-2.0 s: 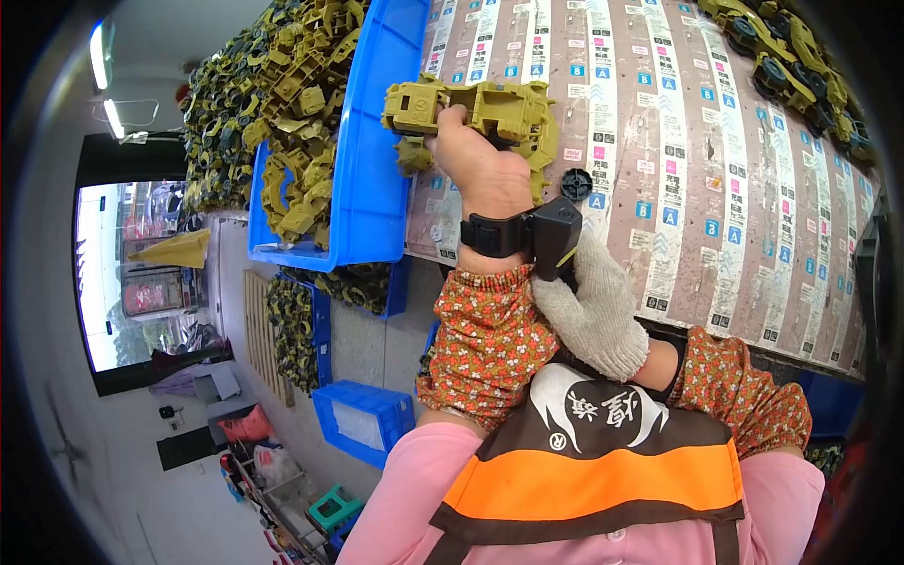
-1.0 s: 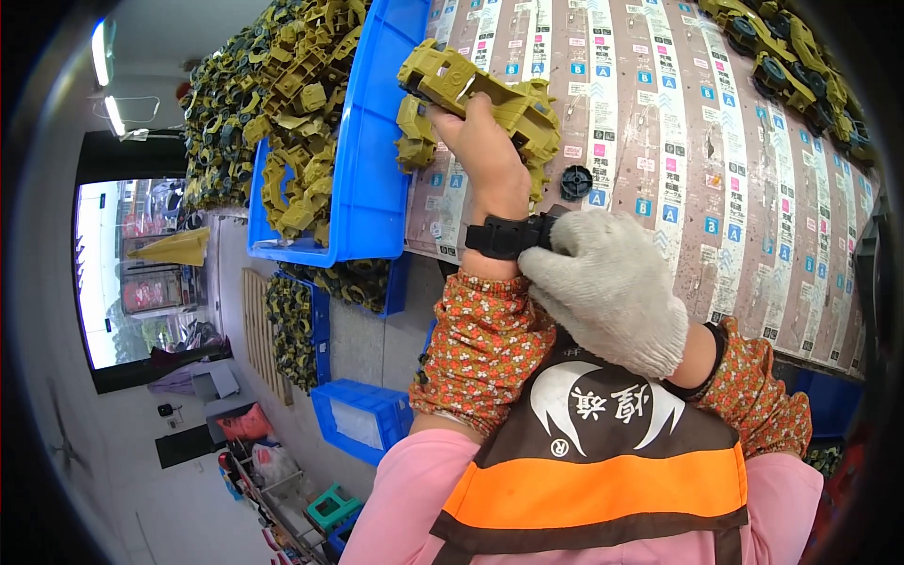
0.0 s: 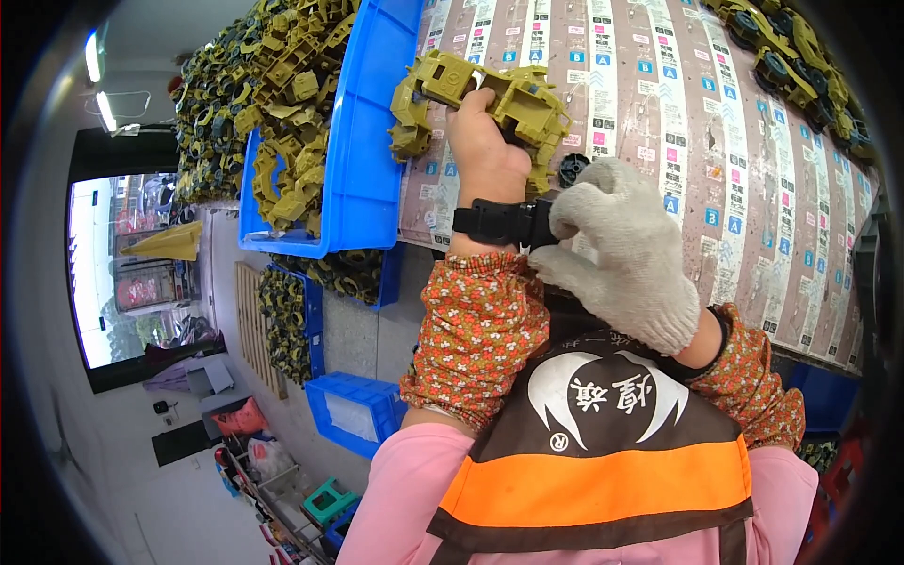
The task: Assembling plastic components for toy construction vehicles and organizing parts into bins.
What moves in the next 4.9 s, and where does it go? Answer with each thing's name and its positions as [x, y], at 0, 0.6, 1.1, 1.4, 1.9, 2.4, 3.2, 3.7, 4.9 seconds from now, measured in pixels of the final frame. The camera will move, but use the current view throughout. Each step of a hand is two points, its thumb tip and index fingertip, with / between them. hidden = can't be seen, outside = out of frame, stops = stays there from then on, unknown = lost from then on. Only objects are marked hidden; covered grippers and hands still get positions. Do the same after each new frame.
yellow toy truck with wheels: [487, 96] [482, 94] [534, 193] [567, 225] [611, 233] [718, 69] hidden hidden hidden
yellow toy truck body: [540, 153] [540, 153] [540, 153] [540, 153] [540, 153] [540, 153] [540, 153] [540, 153] [565, 237]
black toy wheel: [573, 169] [573, 169] [573, 169] [573, 169] [573, 169] [573, 169] [573, 169] [573, 169] [607, 166]
left hand: [481, 88]/[483, 78] [469, 92]/[479, 73] [528, 199]/[532, 156] [570, 265]/[552, 193] [521, 243]/[535, 191] [504, 252]/[513, 215] [459, 234]/[463, 197] [502, 127]/[474, 105] [575, 218]/[570, 189]
right hand: [561, 251]/[575, 229] [569, 276]/[583, 260] [642, 210]/[644, 200] [600, 215]/[598, 134] [659, 208]/[646, 160] [765, 59]/[761, 44] unknown

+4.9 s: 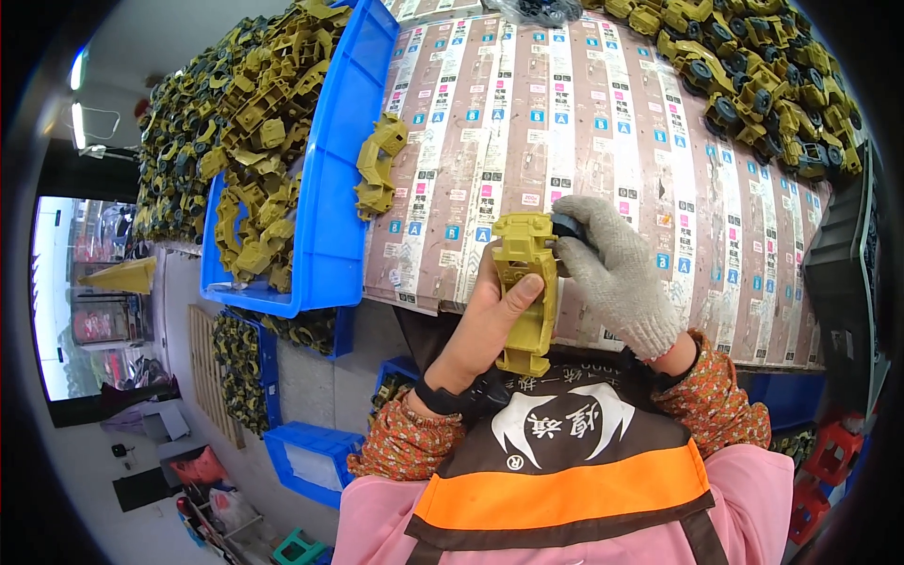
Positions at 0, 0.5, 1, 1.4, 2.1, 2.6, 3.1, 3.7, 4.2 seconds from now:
yellow toy truck body: [527, 292] [545, 284] [563, 303] [502, 252] [452, 213] hidden hidden hidden hidden
black toy wheel: [566, 227] [541, 212] [517, 197] [498, 187] hidden hidden hidden hidden hidden
left hand: [536, 276]/[529, 246] [561, 283]/[529, 243] [580, 297]/[553, 259] [500, 225]/[508, 221] [437, 211]/[419, 182] [666, 151]/[663, 99] [876, 256]/[864, 203] [869, 261]/[858, 223] unknown
right hand: [567, 242]/[563, 211] [579, 264]/[572, 224] [595, 284]/[595, 249] [599, 262]/[590, 244] [835, 274]/[843, 253] unknown

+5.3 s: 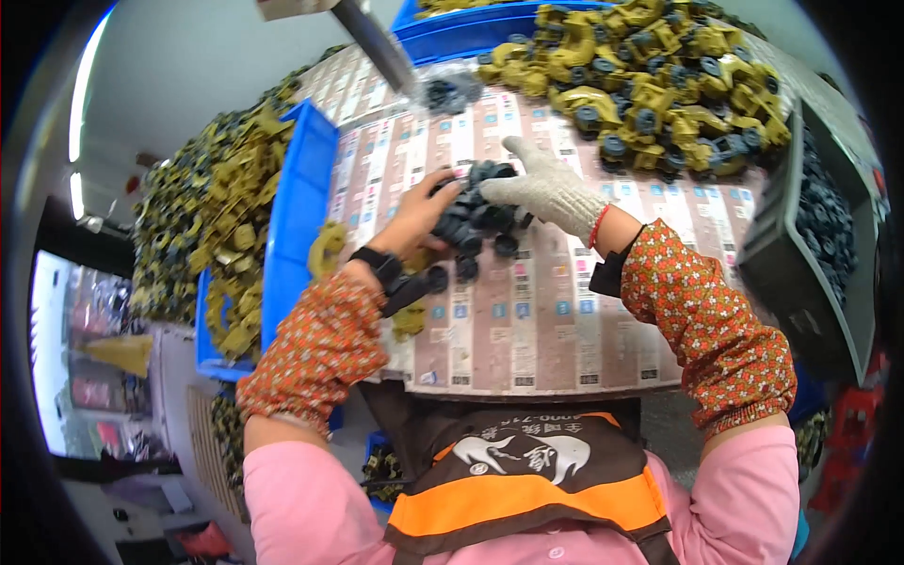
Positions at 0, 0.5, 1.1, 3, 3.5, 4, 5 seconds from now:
heap of black wheels: hidden hidden hidden hidden [633, 199] [540, 173] [596, 113]
left hand: [457, 185]/[456, 177] [539, 224]/[543, 201] [777, 225]/[757, 219] [672, 307]/[673, 367] [711, 235]/[740, 197] [550, 161]/[581, 136] [623, 138]/[647, 111]

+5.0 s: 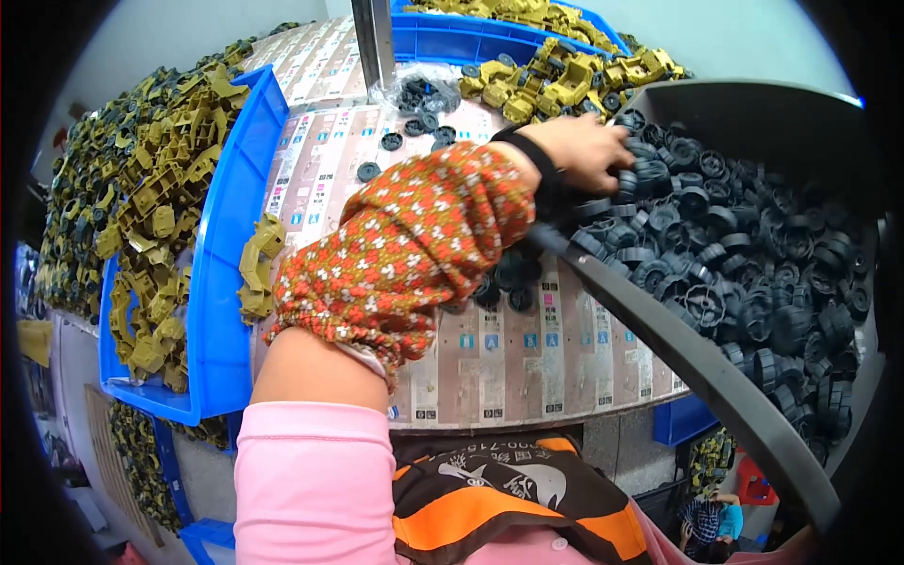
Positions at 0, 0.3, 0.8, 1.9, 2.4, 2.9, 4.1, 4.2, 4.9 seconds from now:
gray bin of wheels: [727, 268] [746, 285] [755, 277] hidden hidden [695, 324] [676, 345] [677, 345] [733, 306]
heap of black wheels: [614, 177] [538, 221] [500, 175] [473, 237] [468, 219] stops
left hand: [612, 197]/[636, 177] [541, 196]/[561, 181] [679, 207]/[689, 188] [480, 208]/[512, 192] [545, 248]/[536, 230] [626, 234]/[603, 238] [624, 345]/[607, 327] [624, 344]/[605, 327] [740, 372]/[714, 373]

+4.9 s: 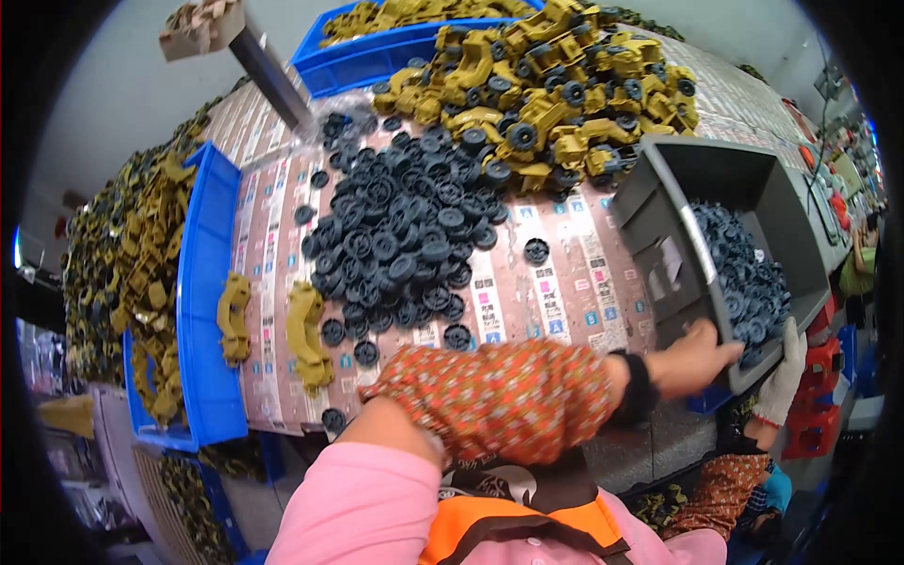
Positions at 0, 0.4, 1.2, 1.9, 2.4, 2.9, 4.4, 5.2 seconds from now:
yellow toy truck body: [307, 336] [307, 336] [307, 336] [307, 336] [310, 329] [318, 322] [322, 387] [329, 390]
black toy wheel: hidden hidden hidden [302, 301] [302, 308] hidden [325, 326] hidden
gray bin of wheels: [727, 257] [712, 248] stops
black toy wheel: [537, 251] [537, 251] [551, 255] [437, 404] [440, 368] [403, 474] [388, 390] hidden
black toy wheel: [333, 420] [333, 420] [333, 420] [334, 418] [400, 348] stops
left hand: [738, 341]/[709, 342] [629, 365]/[624, 364] [282, 439]/[277, 418] [351, 421]/[316, 384] [354, 361]/[314, 335] [314, 322]/[287, 298] [337, 376]/[298, 350] [361, 389]/[302, 357]
right hand: [788, 325]/[787, 313] [795, 337]/[797, 328] [548, 251]/[548, 241] [442, 401]/[439, 386] [440, 371]/[443, 361] [408, 468]/[401, 455] [392, 401]/[385, 377] [401, 417]/[383, 395]

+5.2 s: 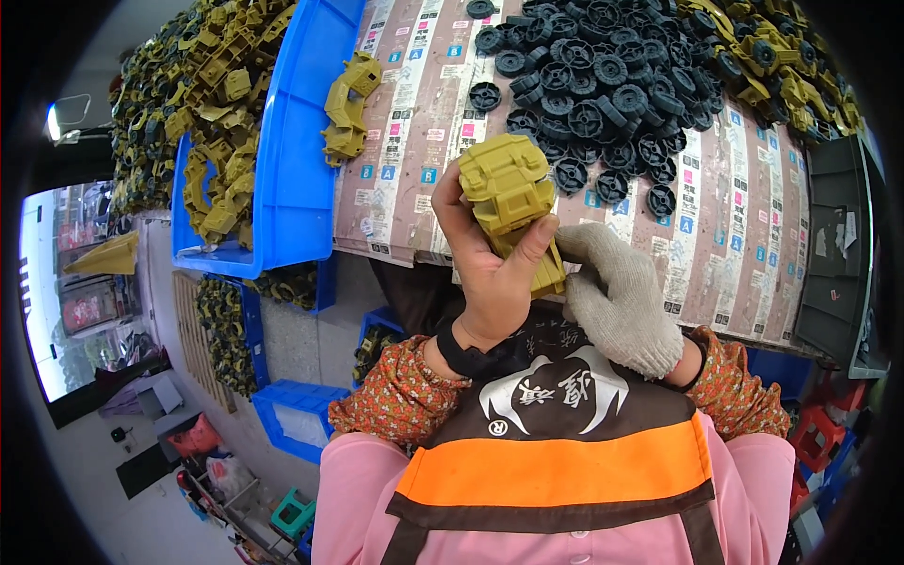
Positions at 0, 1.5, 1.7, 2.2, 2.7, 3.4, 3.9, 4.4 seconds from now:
yellow toy truck body: [514, 212] [537, 231] [539, 239] [522, 259] [546, 259] stops
black toy wheel: [612, 186] [601, 204] [606, 204] [593, 207] [584, 203] [582, 202] [581, 207] hidden
left hand: [554, 223]/[469, 158] [531, 244]/[516, 176] [521, 265]/[497, 191] [524, 230]/[520, 192] [564, 248]/[517, 177] [564, 248]/[517, 181] [566, 253]/[516, 181] [565, 260]/[519, 186]
right hand: [574, 276]/[558, 241] [609, 206]/[608, 180] [612, 203]/[610, 180] [598, 216]/[597, 188] [588, 223]/[590, 192] [594, 219]/[586, 183] [593, 219]/[588, 188] [593, 231]/[589, 196]

